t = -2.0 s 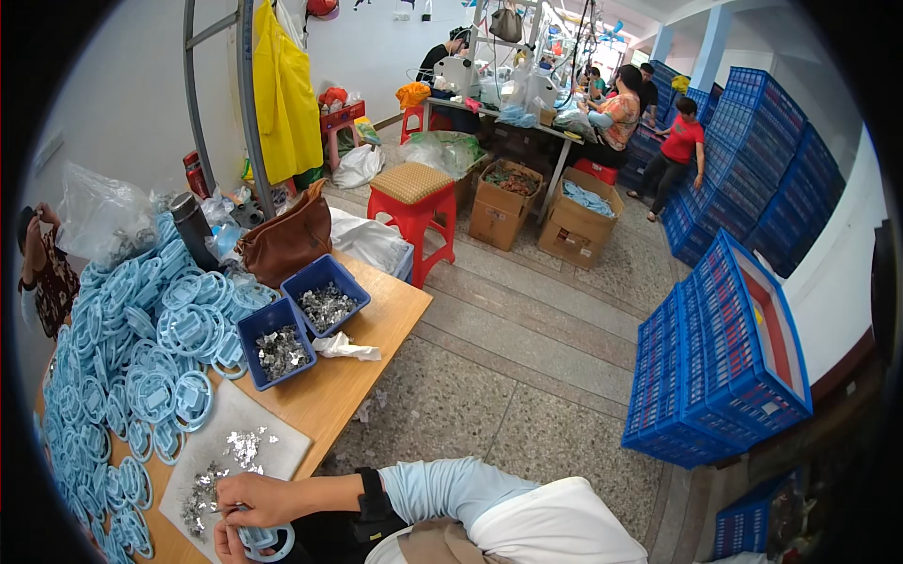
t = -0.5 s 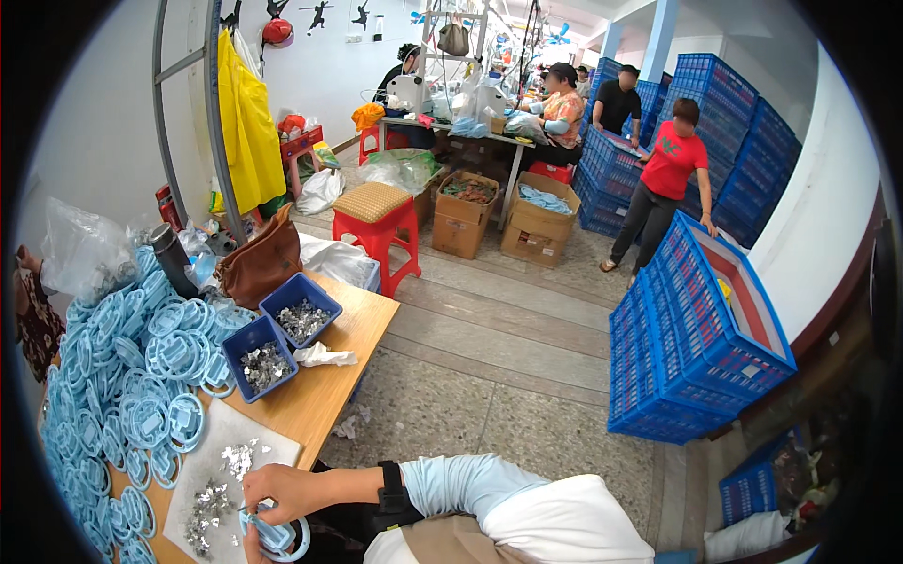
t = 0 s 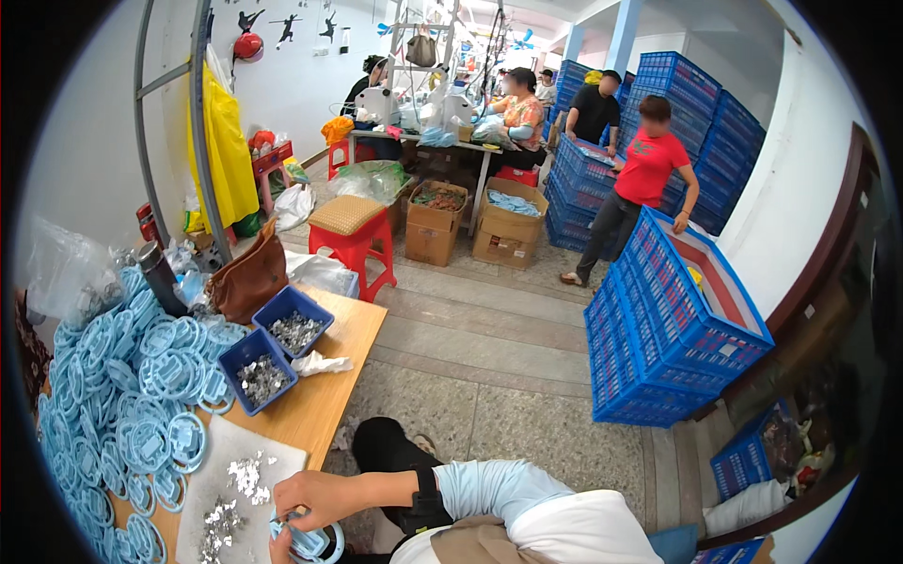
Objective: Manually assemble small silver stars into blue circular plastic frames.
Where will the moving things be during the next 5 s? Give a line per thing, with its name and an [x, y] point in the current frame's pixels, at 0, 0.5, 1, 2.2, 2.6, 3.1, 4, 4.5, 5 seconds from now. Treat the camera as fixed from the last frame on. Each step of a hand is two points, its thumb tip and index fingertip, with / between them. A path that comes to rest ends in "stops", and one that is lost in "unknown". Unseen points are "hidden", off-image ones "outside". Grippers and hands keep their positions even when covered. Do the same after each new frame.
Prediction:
light blue circular plastic frame: [312, 540] [311, 438] [424, 283] [411, 211] [393, 201] [454, 167] [500, 155] [508, 160] [524, 153]
metal tweezers: [291, 513] [313, 392] [448, 249] [430, 179] [467, 176] [521, 182] [535, 190] [544, 191] [536, 185]
left hand: [285, 526]/[291, 515] [293, 421]/[295, 416] [408, 257]/[410, 269] [405, 197]/[408, 203] [383, 189]/[389, 194] [452, 158]/[455, 163] [504, 149]/[506, 156] [512, 155]/[514, 161] [527, 147]/[530, 153]
right hand: [299, 523]/[288, 518] [318, 400]/[305, 395] [443, 251]/[433, 243] [435, 183]/[430, 180] [466, 177]/[463, 177] [516, 181]/[516, 183] [529, 188]/[533, 190] [540, 189]/[544, 191] [533, 185]/[536, 185]

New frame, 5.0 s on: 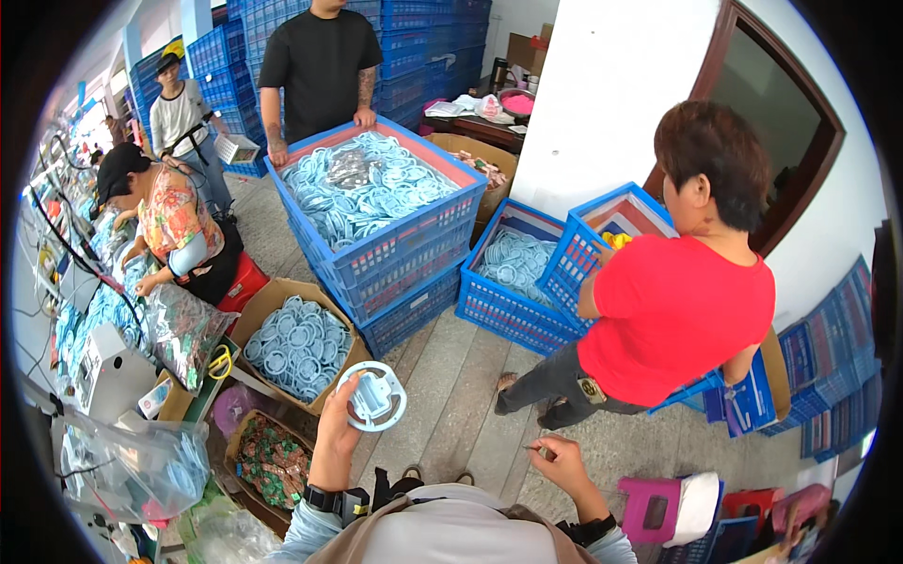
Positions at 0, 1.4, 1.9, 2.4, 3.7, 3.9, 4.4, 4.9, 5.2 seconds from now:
light blue circular plastic frame: [371, 396] [354, 400] [354, 406] [395, 416] [707, 491] [724, 479] [738, 462] stops
metal tweezers: [539, 450] [501, 457] [497, 463] [514, 490] [724, 492] [741, 480] [753, 461] [752, 448] [755, 449]
left hand: [354, 379]/[363, 376] [341, 381]/[352, 378] [344, 388]/[354, 384] [387, 395]/[398, 395] [719, 475]/[714, 481] [735, 468]/[729, 474] [748, 453]/[743, 455] [746, 448]/[741, 447] [746, 453]/[743, 447]
right hand: [533, 454]/[534, 448] [491, 452]/[491, 445] [491, 458]/[491, 450] [507, 486]/[511, 479] [720, 492]/[725, 486] [736, 483]/[741, 474] [751, 460]/[753, 453] [750, 451]/[750, 446] [754, 449]/[754, 440]

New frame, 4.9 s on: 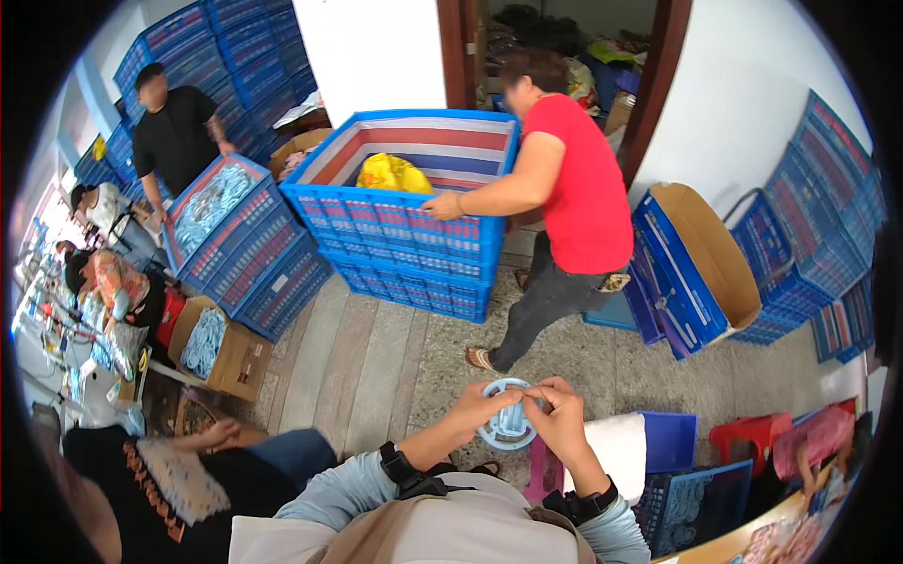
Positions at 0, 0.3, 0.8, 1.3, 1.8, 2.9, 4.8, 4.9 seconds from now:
light blue circular plastic frame: [508, 415] [512, 415] [544, 433] [595, 487] [593, 448] [252, 424] [214, 362] [213, 364]
metal tweezers: [536, 399] [539, 402] [571, 417] [602, 430] [631, 443] hidden [335, 483] [333, 484]
left hand: [518, 397]/[523, 394] [513, 407]/[520, 394] [544, 423]/[550, 411] [604, 492]/[611, 470] [604, 450]/[606, 433] [246, 416]/[247, 414] [211, 356]/[218, 352] [210, 356]/[218, 352]
right hand: [531, 405]/[531, 395] [530, 401]/[531, 383] [572, 445]/[578, 412] [619, 495]/[639, 472] [610, 443]/[616, 418] [391, 353]/[396, 336] [329, 491]/[338, 487] [326, 489]/[335, 485]

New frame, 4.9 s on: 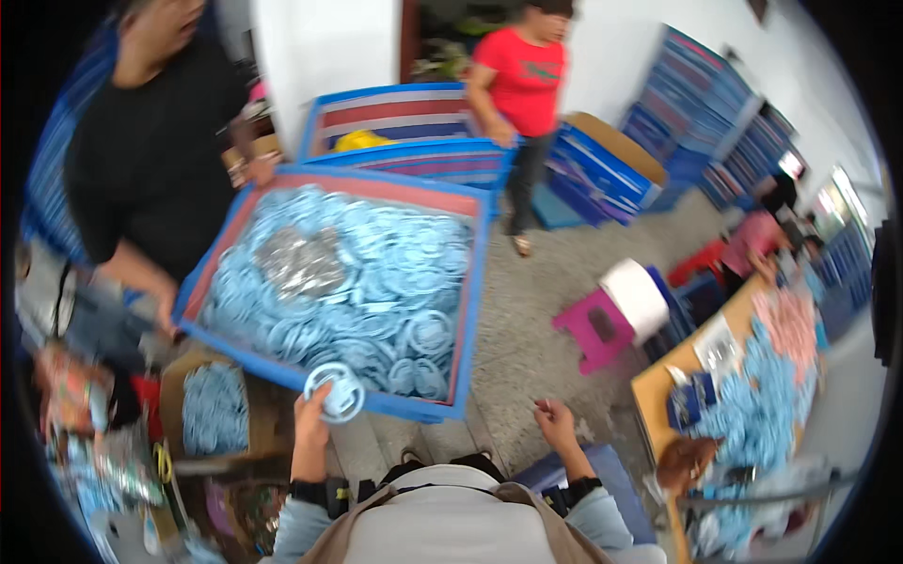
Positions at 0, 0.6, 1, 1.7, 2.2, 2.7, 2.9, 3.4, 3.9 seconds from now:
light blue circular plastic frame: [334, 393] [326, 403] [283, 410] [248, 425] [251, 431] [227, 447] [221, 449] stops
metal tweezers: [542, 406] [497, 474] [456, 493] [383, 519] [368, 551] hidden hidden hidden hidden
left hand: [329, 385]/[330, 377] [319, 393]/[322, 384] [280, 403]/[285, 393] [243, 417]/[250, 409] [251, 427]/[259, 419] [229, 449]/[239, 442] [223, 453]/[234, 444] [220, 456]/[230, 447] [218, 453]/[227, 445]
right hand: [541, 414]/[542, 406] [486, 476]/[491, 469] unknown

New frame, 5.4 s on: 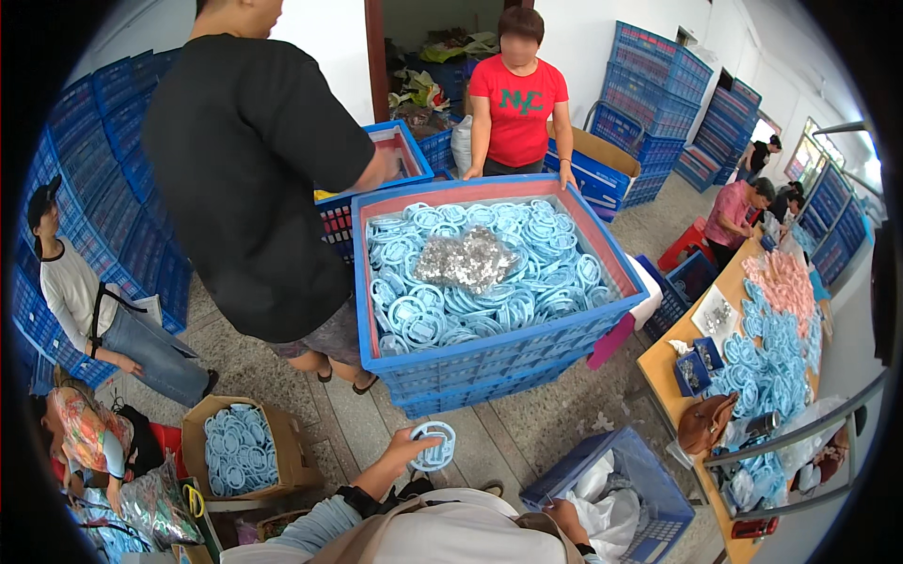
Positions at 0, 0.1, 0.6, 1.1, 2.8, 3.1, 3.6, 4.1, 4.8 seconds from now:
light blue circular plastic frame: [432, 446] [431, 445] [427, 437] [411, 395] [383, 385] [381, 384] [382, 385] [379, 383] [433, 388]
left hand: [439, 441]/[437, 434] [439, 441]/[437, 434] [434, 433]/[433, 426] [418, 390]/[416, 385] [387, 369]/[388, 375] [388, 370]/[392, 375] [388, 372]/[392, 378] [384, 368]/[385, 373] [439, 374]/[438, 372]
right hand: [545, 508]/[547, 507] [545, 507]/[547, 505] [545, 497]/[546, 496] [539, 470]/[542, 470] [507, 447]/[517, 447] [504, 450]/[516, 451] [509, 467]/[519, 469] [522, 477]/[528, 478] [546, 520]/[549, 518]

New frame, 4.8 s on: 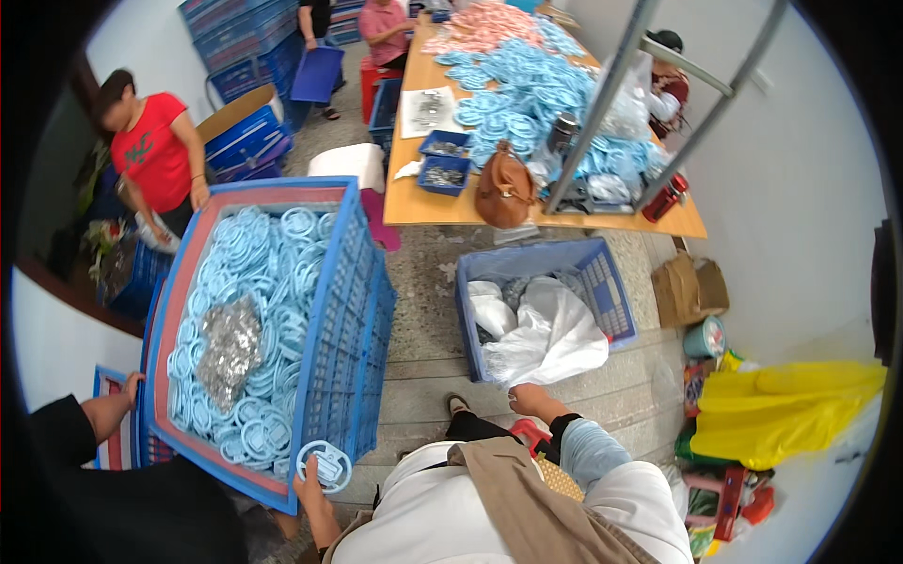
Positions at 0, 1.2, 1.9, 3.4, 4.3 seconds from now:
light blue circular plastic frame: [323, 467] [304, 424] [327, 425] [293, 398] [295, 387]
left hand: [311, 457]/[311, 454] [296, 415]/[296, 418] [326, 418]/[321, 418] [290, 396]/[295, 405] [297, 383]/[297, 397]
right hand: [513, 405]/[513, 399] [560, 423]/[562, 419] [565, 414]/[566, 408] [525, 315]/[526, 309] [466, 264]/[468, 261]

